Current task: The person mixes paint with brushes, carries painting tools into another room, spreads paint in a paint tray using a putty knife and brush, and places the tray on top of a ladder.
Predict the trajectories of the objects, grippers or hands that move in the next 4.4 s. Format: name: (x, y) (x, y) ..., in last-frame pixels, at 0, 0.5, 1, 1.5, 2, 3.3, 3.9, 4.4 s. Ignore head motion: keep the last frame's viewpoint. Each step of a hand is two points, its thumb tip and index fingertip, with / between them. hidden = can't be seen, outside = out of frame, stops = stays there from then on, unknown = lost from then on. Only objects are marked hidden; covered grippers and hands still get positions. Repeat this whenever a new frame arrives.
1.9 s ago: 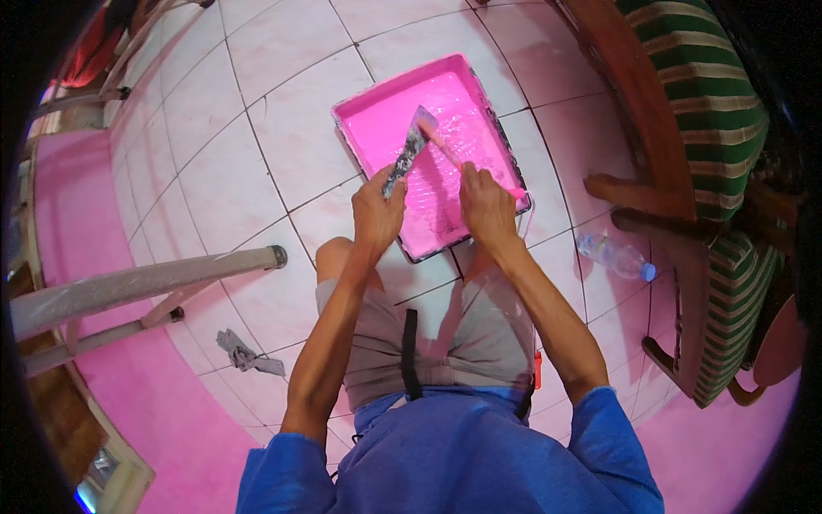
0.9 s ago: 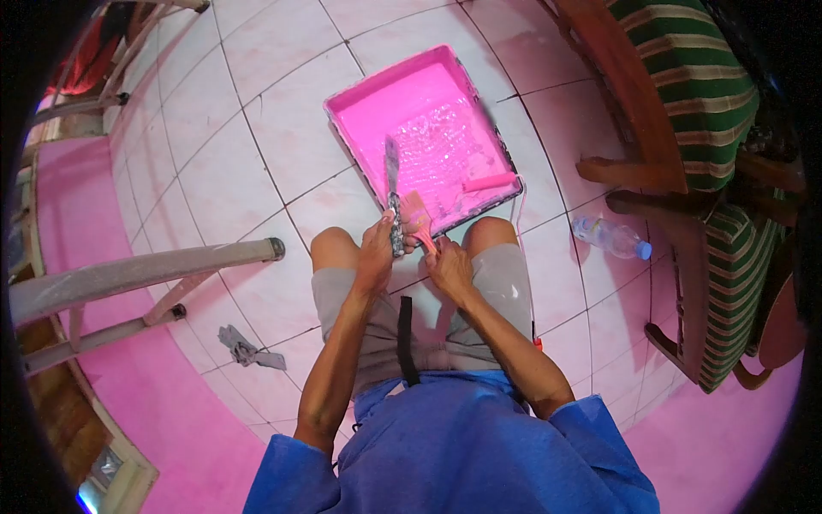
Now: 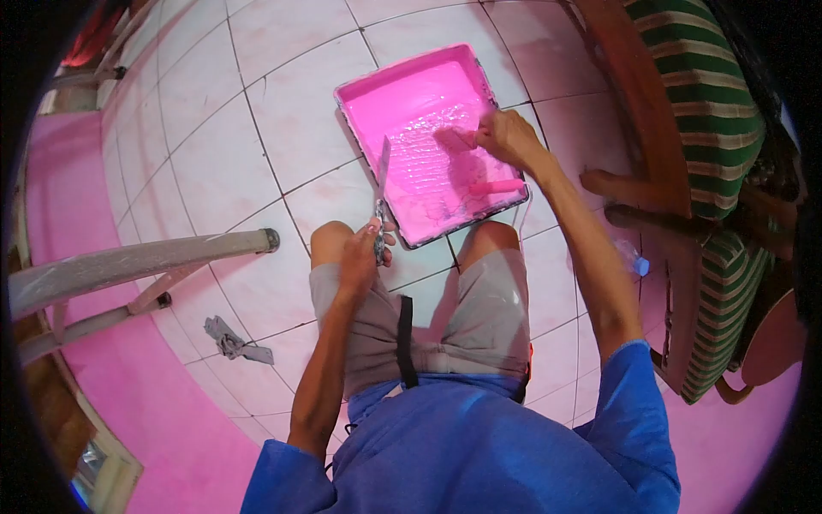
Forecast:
orange-handled paintbrush: (465, 139) (464, 129) (421, 222) (424, 224) (409, 230) stops
paint-stained putty knife: (381, 199) (376, 193) (400, 221) (429, 213) (431, 206) (252, 349) stops
long-handled paint roller: (524, 231) (524, 231) (524, 231) (524, 231) (524, 231) (524, 231) (526, 292) (529, 284)
left hand: (371, 221)/(391, 230) (371, 219)/(388, 225) (399, 235)/(411, 235) (433, 247)/(439, 249) (432, 248)/(432, 243) (268, 355)/(269, 371) (396, 243)/(391, 237) (420, 230)/(420, 222)
right hand: (470, 133)/(486, 133) (483, 155)/(486, 167) (431, 254)/(429, 255) (426, 269)/(441, 248) (453, 254)/(438, 262) (535, 303)/(530, 299) (518, 355)/(534, 349) (524, 354)/(530, 351)

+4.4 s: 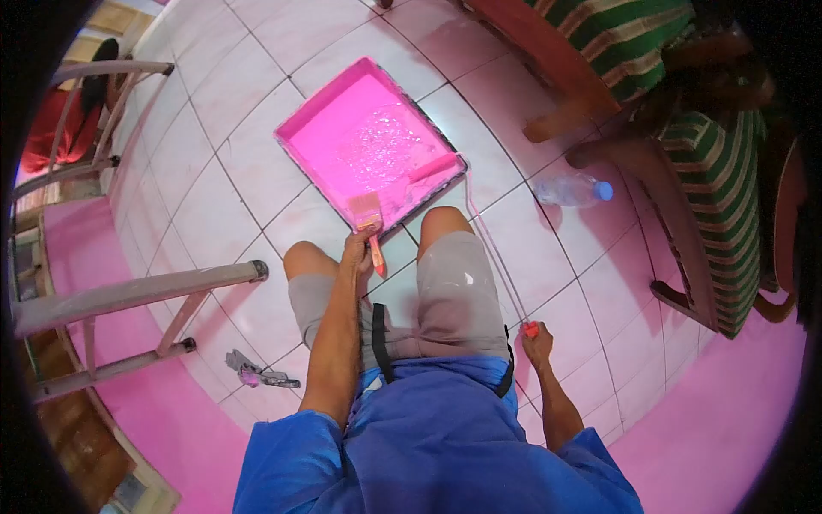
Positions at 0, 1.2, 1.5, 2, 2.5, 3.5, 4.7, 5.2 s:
pink paint tray: (370, 144) (362, 140) (353, 154) (350, 211) (336, 260) (99, 490) hidden hidden
long-handled paint roller: (492, 251) (509, 197) (516, 166) (528, 108) (449, 73) hidden hidden hidden
left hand: (374, 227)/(373, 220) (355, 220)/(357, 213) (342, 240)/(348, 229) (333, 335)/(335, 315) (323, 406)/(323, 372) unknown
right hand: (524, 329)/(531, 325) (518, 323)/(524, 325) (525, 311)/(532, 311) (533, 284)/(545, 286) (465, 285)/(477, 261) unknown

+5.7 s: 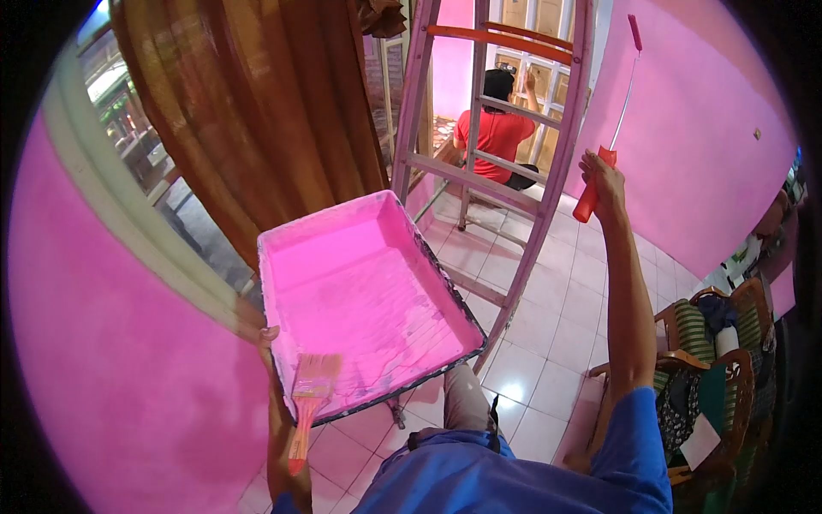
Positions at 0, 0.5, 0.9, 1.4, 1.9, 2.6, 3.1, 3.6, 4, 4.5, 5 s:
pink paint tray: (363, 303) (363, 297) (356, 301) (358, 311) (354, 266) (346, 250) (209, 125) (135, 54) outside hidden outside
long-handled paint roller: (622, 118) (620, 104) (637, 148) (622, 215) (627, 213) (628, 216) (626, 209) (633, 211) (636, 212) stops
left hand: (270, 326)/(272, 332) (256, 329)/(259, 328) (256, 346)/(259, 355) (253, 372)/(258, 361) (198, 322)/(215, 298) (176, 312)/(203, 275) (71, 283)/(118, 201) unknown
right hand: (588, 149)/(587, 155) (606, 120)/(595, 120) (608, 171)/(601, 168) (586, 255)/(576, 250) (591, 247)/(580, 246) (590, 251)/(582, 250) (586, 250)/(579, 249) (591, 251)/(583, 253) stops

